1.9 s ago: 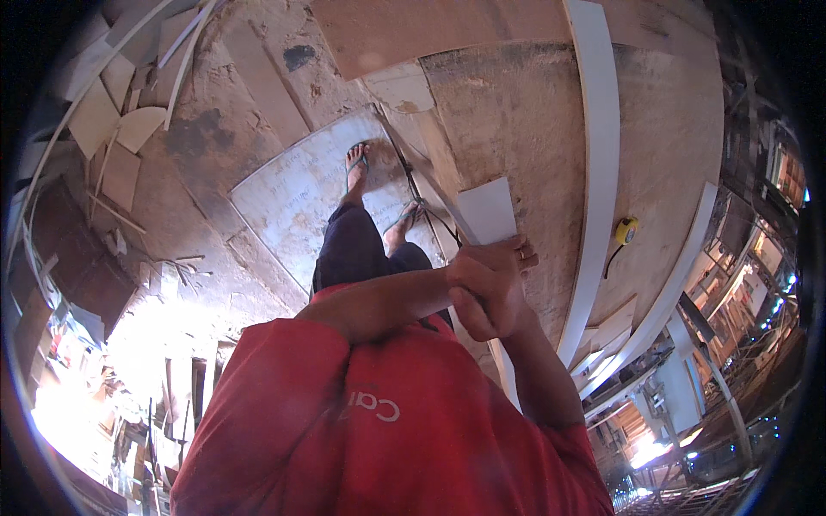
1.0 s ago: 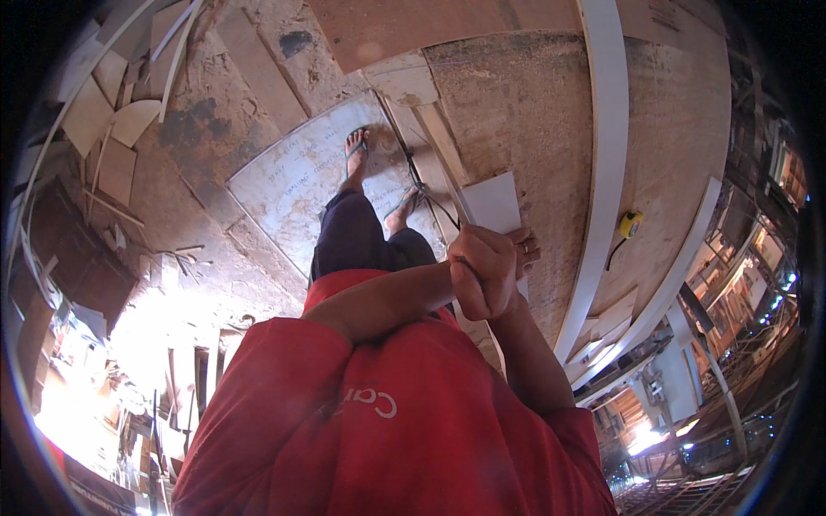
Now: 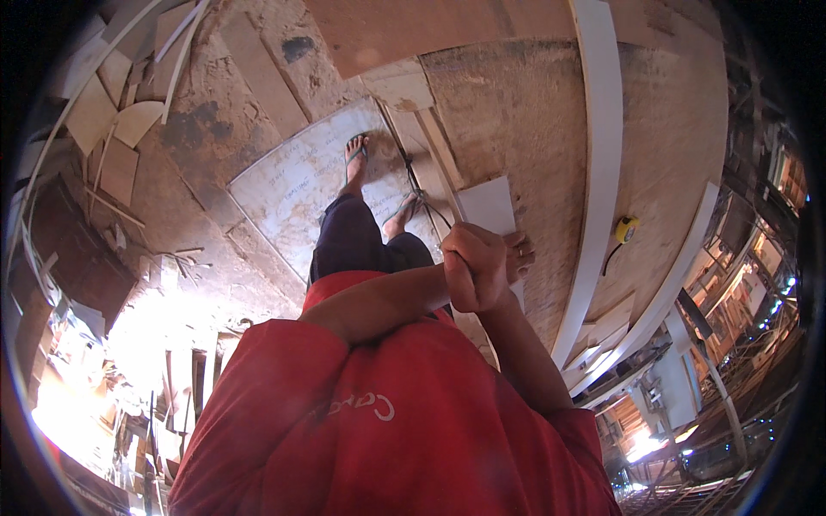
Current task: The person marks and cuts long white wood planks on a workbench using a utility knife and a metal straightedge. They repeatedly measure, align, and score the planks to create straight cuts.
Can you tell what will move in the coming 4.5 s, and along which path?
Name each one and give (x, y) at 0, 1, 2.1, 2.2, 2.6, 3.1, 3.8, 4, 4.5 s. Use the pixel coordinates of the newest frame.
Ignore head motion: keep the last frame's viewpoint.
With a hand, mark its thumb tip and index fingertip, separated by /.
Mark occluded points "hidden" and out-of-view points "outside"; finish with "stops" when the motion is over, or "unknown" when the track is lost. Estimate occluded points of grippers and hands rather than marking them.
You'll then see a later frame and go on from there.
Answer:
metal try square: (443, 193) (594, 420) (508, 453) (504, 451) (479, 442) (461, 419) (489, 313) (488, 273) (482, 230)
left hand: (518, 253)/(535, 256) (476, 224)/(500, 202) (500, 117)/(534, 99) (492, 104)/(526, 82) (464, 85)/(514, 52) (480, 97)/(512, 78) (469, 165)/(497, 137) (482, 152)/(493, 133) (513, 136)/(511, 128)
right hand: (447, 250)/(451, 255) (579, 427)/(556, 417) (525, 452)/(506, 447) (523, 450)/(502, 445) (509, 445)/(484, 432) (496, 423)/(473, 416) (520, 338)/(503, 340) (514, 274)/(500, 284) (505, 218)/(497, 239)

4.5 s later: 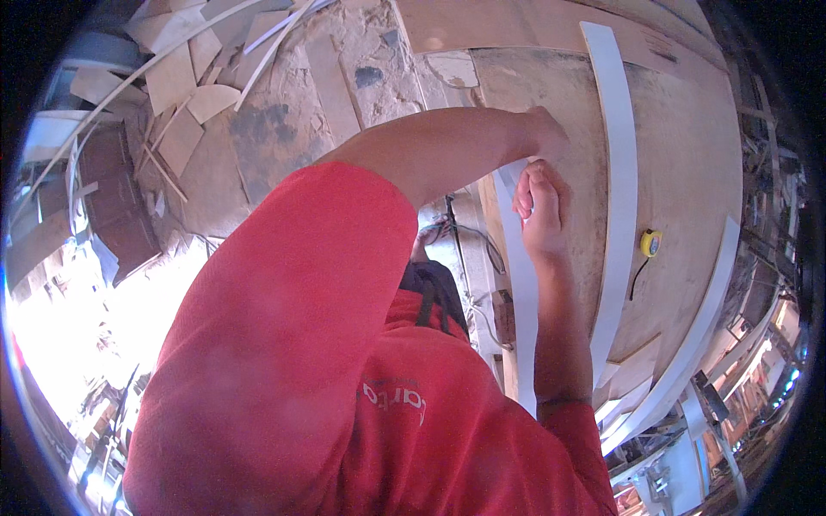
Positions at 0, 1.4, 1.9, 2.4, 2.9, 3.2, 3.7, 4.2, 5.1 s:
metal try square: (512, 183) (517, 220) (502, 228) (510, 238) (502, 251) (506, 257) (514, 303) (510, 286) (514, 323)
left hand: (545, 152)/(544, 147) (519, 186)/(540, 159) (518, 183)/(546, 153) (516, 181)/(541, 154) (516, 178)/(545, 151) (512, 172)/(547, 147) (538, 258)/(570, 201) unknown
right hand: (532, 169)/(525, 195) (533, 227)/(528, 247) (527, 244)/(523, 265) (536, 274)/(527, 287) (533, 296)/(527, 309) (531, 302)/(527, 313) (541, 312)/(534, 324) (539, 309)/(534, 322) (541, 343)/(534, 351)

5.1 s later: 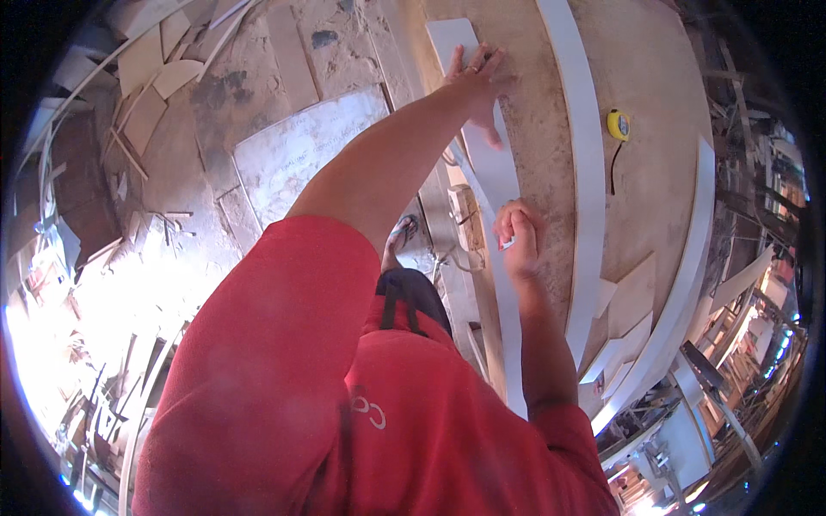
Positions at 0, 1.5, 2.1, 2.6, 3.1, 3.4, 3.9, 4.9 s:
metal try square: (476, 191) (518, 374) hidden hidden hidden hidden (447, 422) (493, 349)
left hand: (490, 147)/(519, 79) (504, 196)/(523, 179) (488, 289)/(531, 286) (475, 276)/(513, 282) (484, 266)/(515, 275) (477, 297)/(504, 305) (491, 338)/(542, 316) (495, 252)/(524, 250)
right hand: (516, 212)/(510, 231) (543, 382)/(537, 386) (439, 406)/(426, 401) (419, 414)/(409, 403) (431, 433)/(423, 427) (433, 429)/(424, 426) (472, 435)/(461, 437) (520, 371)/(511, 379)

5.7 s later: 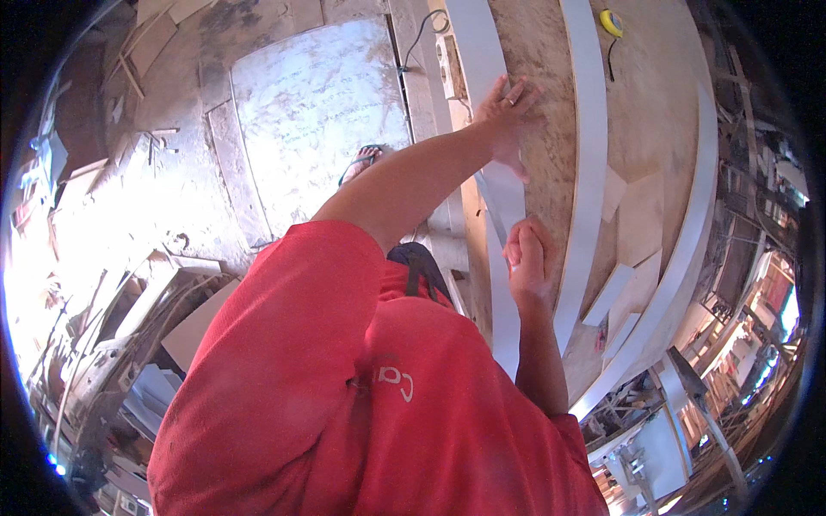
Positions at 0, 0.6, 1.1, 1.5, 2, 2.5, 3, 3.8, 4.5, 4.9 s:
metal try square: (492, 213) (491, 220) (489, 229) (483, 227) (479, 229) (491, 250) (495, 281) (499, 305) (581, 294) (581, 295)
long white plank: (503, 193) (503, 193) (503, 193) (503, 193) (503, 193) (503, 193) (503, 193) (503, 193) (503, 193) (498, 239)
left hand: (520, 177)/(544, 118) (519, 175)/(545, 116) (518, 176)/(544, 116) (517, 174)/(544, 113) (516, 174)/(543, 114) (514, 172)/(541, 112) (515, 174)/(544, 115) (510, 169)/(542, 109) (495, 187)/(468, 174) (480, 213)/(468, 219)
right hand: (523, 229)/(512, 244) (523, 239)/(511, 255) (522, 246)/(512, 260) (512, 251)/(503, 264) (506, 259)/(498, 269) (525, 282)/(513, 293) (519, 305)/(508, 313) (508, 317)/(499, 325) (595, 348)/(599, 337) (477, 352)/(514, 338)

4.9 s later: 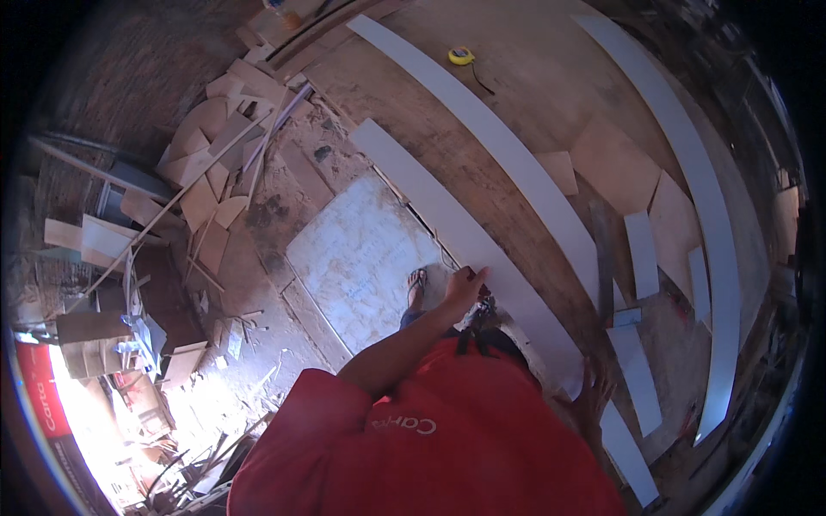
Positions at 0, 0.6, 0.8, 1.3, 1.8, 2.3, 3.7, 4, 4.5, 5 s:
metal try square: (605, 273) (605, 273) (605, 273) (605, 273) (605, 273) (557, 356) (461, 261) (467, 261) (469, 262) (483, 266)
long white plank: (503, 277) (483, 252) (470, 239) (493, 269) (497, 274) (506, 249) stops
left hand: (486, 269)/(484, 280) (437, 206)/(438, 218) (431, 187)/(394, 167) (475, 243)/(458, 173) (475, 242)/(461, 171) (471, 236)/(464, 172) (477, 236)/(476, 172) stops
right hand: (562, 393)/(588, 359) (540, 351)/(551, 324) (520, 326)/(532, 295) (531, 323)/(557, 299) (643, 307)/(655, 308) (677, 339)/(667, 327) (474, 238)/(479, 258) (476, 239)/(481, 257) (482, 243)/(488, 261) (498, 252)/(503, 272)

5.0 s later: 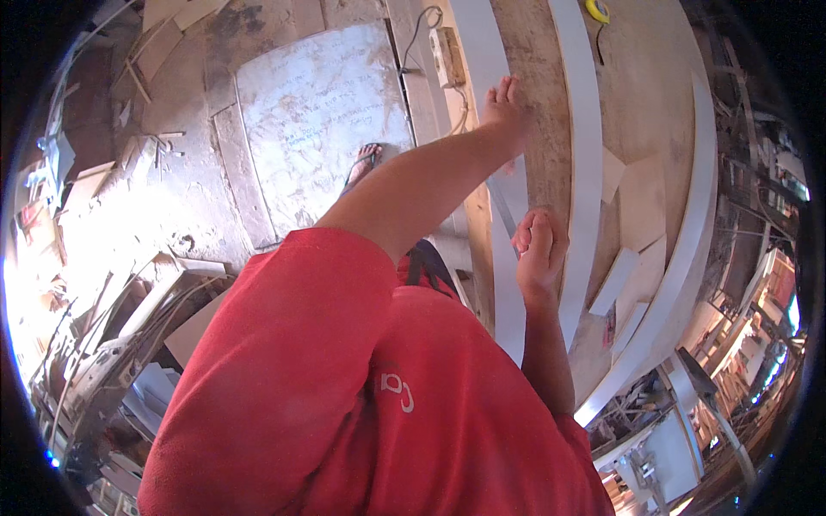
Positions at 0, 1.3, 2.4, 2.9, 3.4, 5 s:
metal try square: (505, 214) (483, 223) (502, 272) (498, 286) (508, 298) (491, 333)
left hand: (500, 169)/(532, 108) (495, 160)/(530, 101) (514, 201)/(534, 140) (511, 235)/(537, 184) (513, 248)/(537, 183) unknown
right hand: (527, 211)/(515, 229) (522, 251)/(508, 266) (535, 282)/(520, 287) (522, 280)/(512, 291) (526, 300)/(516, 306) (517, 350)/(507, 358)

